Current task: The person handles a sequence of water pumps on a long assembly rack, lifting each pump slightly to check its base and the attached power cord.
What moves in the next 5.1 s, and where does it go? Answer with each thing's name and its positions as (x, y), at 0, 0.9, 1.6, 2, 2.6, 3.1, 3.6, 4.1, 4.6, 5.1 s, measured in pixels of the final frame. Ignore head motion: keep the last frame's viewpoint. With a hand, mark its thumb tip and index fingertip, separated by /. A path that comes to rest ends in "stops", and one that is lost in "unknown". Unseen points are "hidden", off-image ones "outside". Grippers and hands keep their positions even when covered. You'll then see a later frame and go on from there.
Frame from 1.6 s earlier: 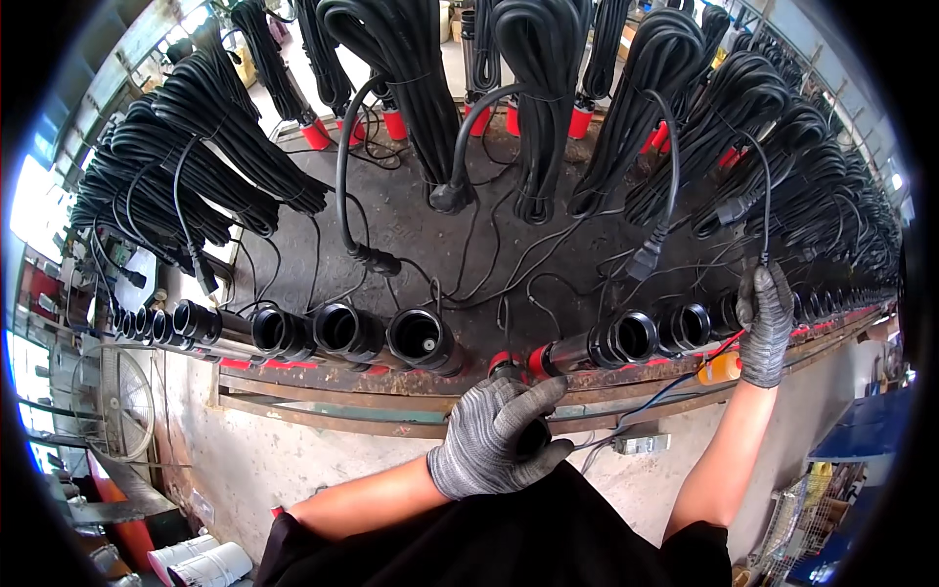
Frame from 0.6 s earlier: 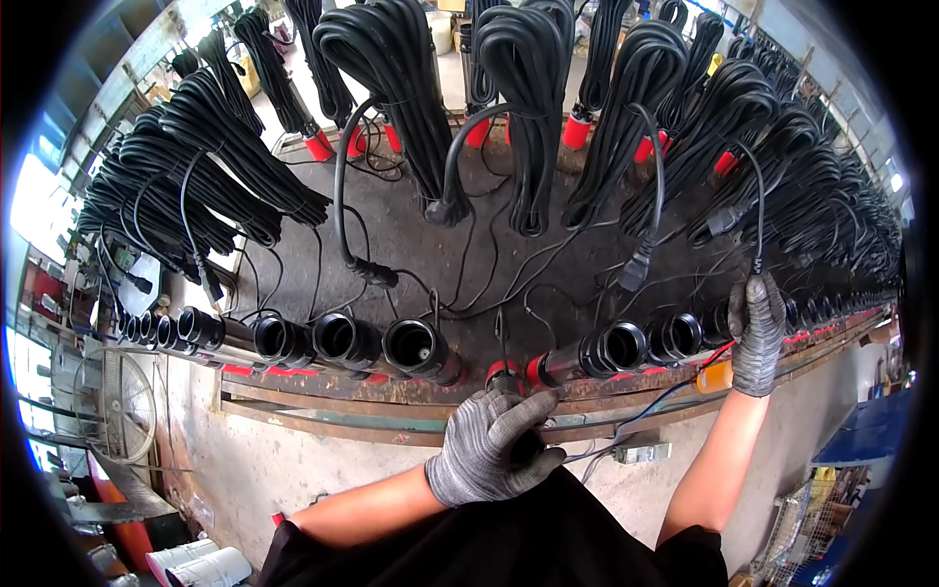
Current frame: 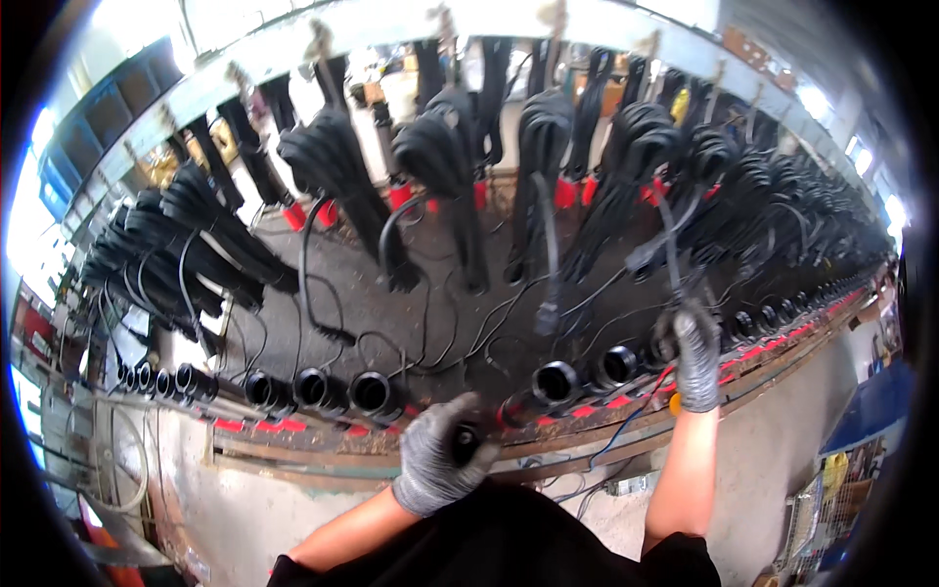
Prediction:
steel water pump with red base: (462, 437) (475, 398) (456, 388) stops
steel water pump with red base: (544, 392) (544, 392) (543, 391) (542, 393) (537, 394) (538, 397) (522, 429) (514, 431) (519, 443) (520, 443)
test connector with red and blue wires: (665, 374) (702, 333) (705, 358) (699, 356) (701, 359) (698, 360) (700, 347) (700, 346) (699, 352) (697, 353)
left hand: (490, 439)/(468, 398) (474, 377)/(487, 360) (562, 377)/(560, 345) (559, 372)/(562, 353) (559, 363)/(547, 359) (556, 366)/(547, 361) (540, 442)/(541, 434) (551, 457)/(548, 445) (563, 462)/(546, 410) (563, 459)/(546, 408)
right hand: (680, 313)/(664, 288) (655, 266)/(648, 216) (697, 298)/(697, 268) (702, 285)/(690, 266) (716, 289)/(702, 270) (711, 296)/(706, 288) (721, 288)/(704, 276) (729, 285)/(709, 280) (730, 284)/(714, 279) (734, 278)/(715, 276)

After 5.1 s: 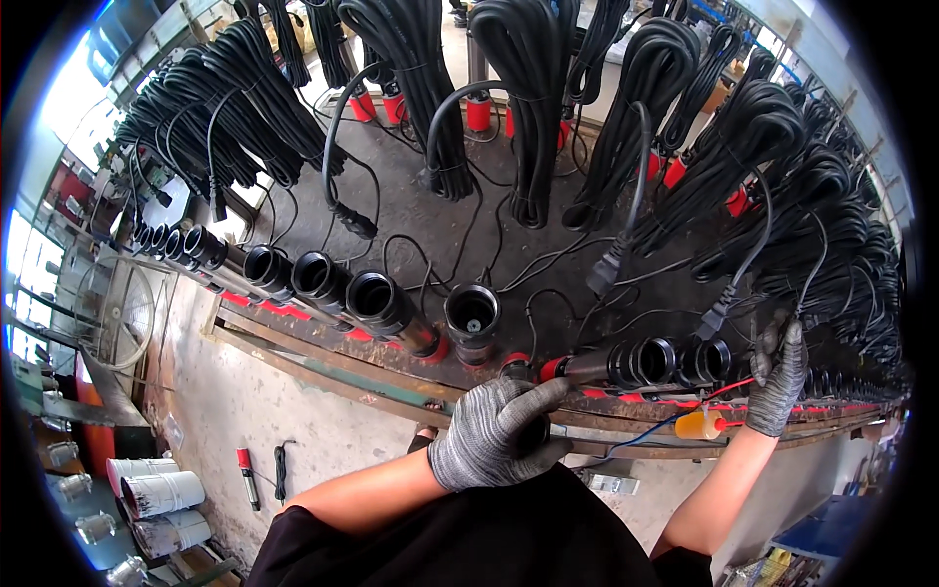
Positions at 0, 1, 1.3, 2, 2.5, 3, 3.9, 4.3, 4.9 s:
steel water pump with red base: (522, 406) (530, 412) (532, 397) (543, 396) (534, 387) (528, 393) (568, 365) (567, 369) (564, 373)
test connector with red and blue wires: (732, 386) (733, 388) (730, 388) (726, 390) (723, 385) (733, 376) (725, 385) (725, 386) (766, 421)
left hand: (561, 443)/(566, 380) (560, 434)/(566, 374) (549, 403)/(567, 378) (553, 381)/(561, 363) (544, 369)/(542, 365) (538, 377)/(536, 371) (581, 331)/(592, 315) (588, 319)/(599, 307) (585, 313)/(592, 301)
right hand: (798, 325)/(779, 314) (795, 334)/(780, 320) (782, 331)/(770, 315) (756, 329)/(753, 311) (758, 326)/(758, 308) (766, 324)/(755, 317) (766, 320)/(754, 321) (760, 314)/(752, 319) (808, 344)/(787, 338)

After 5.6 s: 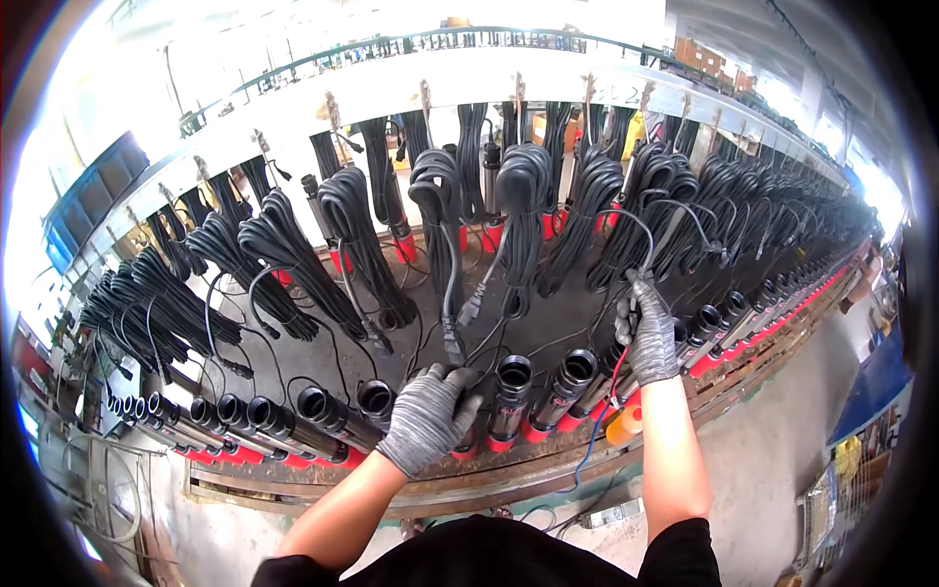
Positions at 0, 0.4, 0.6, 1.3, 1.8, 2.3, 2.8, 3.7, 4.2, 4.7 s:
steel water pump with red base: (461, 418) (453, 450) (460, 458) (445, 447) (440, 441) (432, 446) (425, 447) (426, 455) (430, 455) (447, 452)
test connector with red and blue wires: (619, 367) (618, 371) (621, 368) (615, 368) (628, 350) (638, 350) (641, 355) (636, 359) (634, 361) (616, 369)
coiled black power cord with plug: (587, 213) (588, 218) (585, 219) (582, 220) (578, 226) (619, 226) (616, 214) (611, 211) (612, 213) (603, 212)
left hand: (467, 400)/(463, 378) (468, 462)/(467, 451) (488, 477)/(485, 466) (454, 465)/(454, 454) (445, 460)/(445, 452) (465, 468)/(460, 454) (476, 467)/(460, 435) (468, 466)/(441, 419) (470, 465)/(446, 417) (475, 452)/(447, 412)
right hand: (639, 283)/(625, 279) (643, 293)/(633, 279) (646, 298)/(638, 280) (636, 306)/(626, 292) (647, 291)/(634, 281) (660, 290)/(649, 286) (661, 292)/(646, 286) (662, 289)/(642, 284) (658, 289)/(641, 285) (647, 304)/(637, 286)

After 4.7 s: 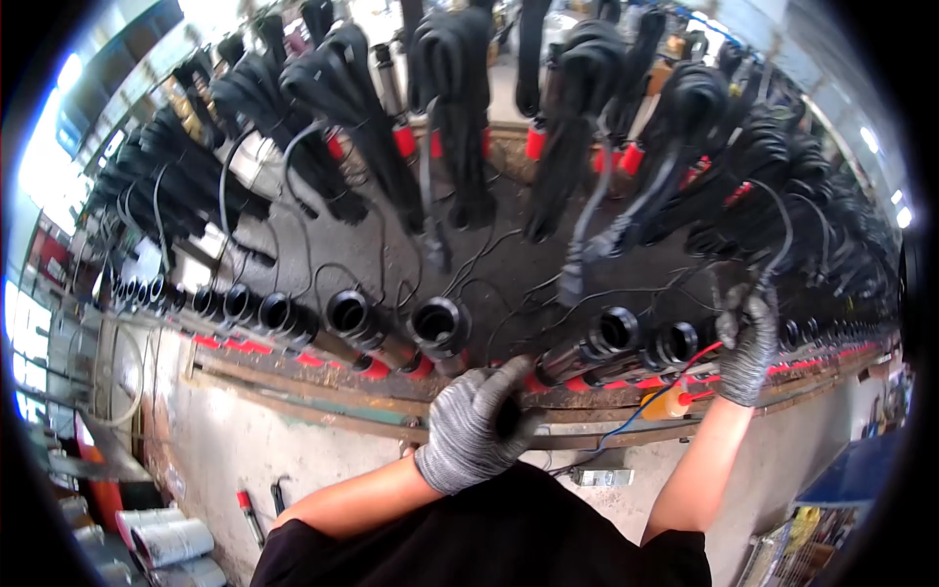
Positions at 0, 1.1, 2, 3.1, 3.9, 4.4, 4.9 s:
steel water pump with red base: (506, 408) (518, 366) (502, 340) stops
steel water pump with red base: (597, 345) (597, 345) (595, 363) (597, 363) (577, 391) stops
test connector with red and blue wires: (701, 354) (776, 359) (748, 356) (750, 360) (753, 349) (749, 342) (745, 347)
coiled black power cord with plug: (741, 176) (714, 169) stops
left hand: (536, 412)/(521, 358) (534, 325)/(546, 296) (625, 321)/(625, 307) (628, 316)/(628, 303) (592, 426)/(608, 409) (579, 432)/(582, 419) (596, 429)/(585, 418)
right hand: (757, 298)/(749, 271) (796, 276)/(804, 264) (763, 299)/(755, 278) (783, 309)/(779, 280) (784, 307)/(775, 285) (790, 299)/(768, 279) (803, 314)/(785, 282)

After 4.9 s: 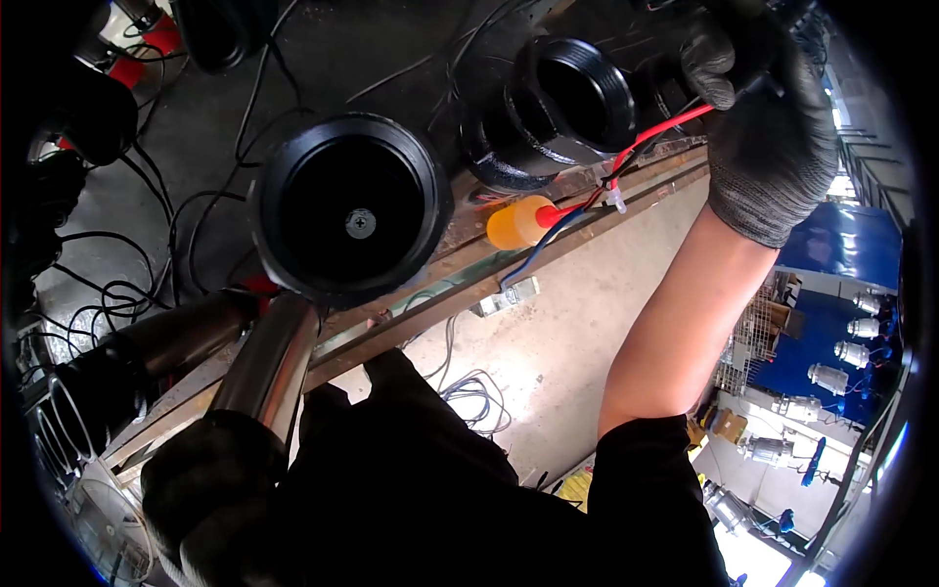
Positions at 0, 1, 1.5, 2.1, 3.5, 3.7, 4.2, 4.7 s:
steel water pump with red base: (264, 379) (256, 386) (250, 461) (266, 463) (211, 341) (223, 363) (210, 372) (228, 384)
test connector with red and blue wires: (660, 129) (649, 125) (648, 143) (661, 152) (671, 161) (669, 157) (678, 211) (751, 98)
left hand: (272, 541)/(257, 498) (360, 499)/(345, 485) (360, 478)/(234, 423) (380, 485)/(286, 443) (212, 248)/(238, 166) (236, 275)/(248, 215) (237, 257)/(235, 198) (205, 321)/(205, 288)
right hand: (812, 70)/outside (761, 40)/(701, 1) (729, 20)/(685, 4) (744, 18)/outside (715, 16)/(678, 12) (687, 10)/(660, 8) (691, 12)/(649, 24) outside

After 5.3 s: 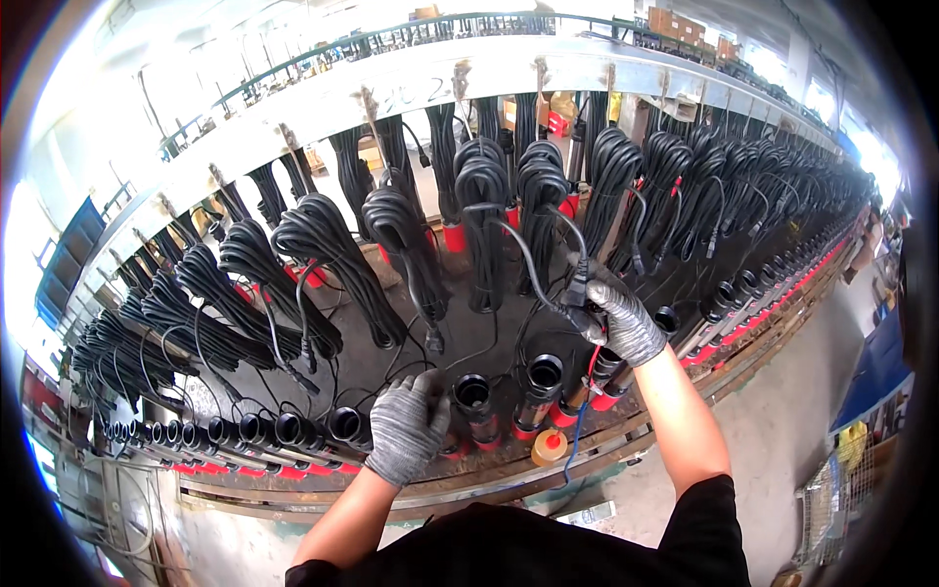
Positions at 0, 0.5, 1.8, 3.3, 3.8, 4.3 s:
steel water pump with red base: (437, 421) (434, 425) (429, 429) (414, 471) stops
left hand: (440, 401)/(436, 376) (434, 401)/(437, 384) (441, 421)/(443, 408) (442, 483)/(416, 438) (454, 483)/(419, 435) (457, 482)/(419, 433)
right hand: (592, 283)/(569, 278) (603, 300)/(580, 292) (606, 310)/(584, 295) (629, 295)/(604, 284) (624, 288)/(614, 296) (628, 288)/(608, 283)

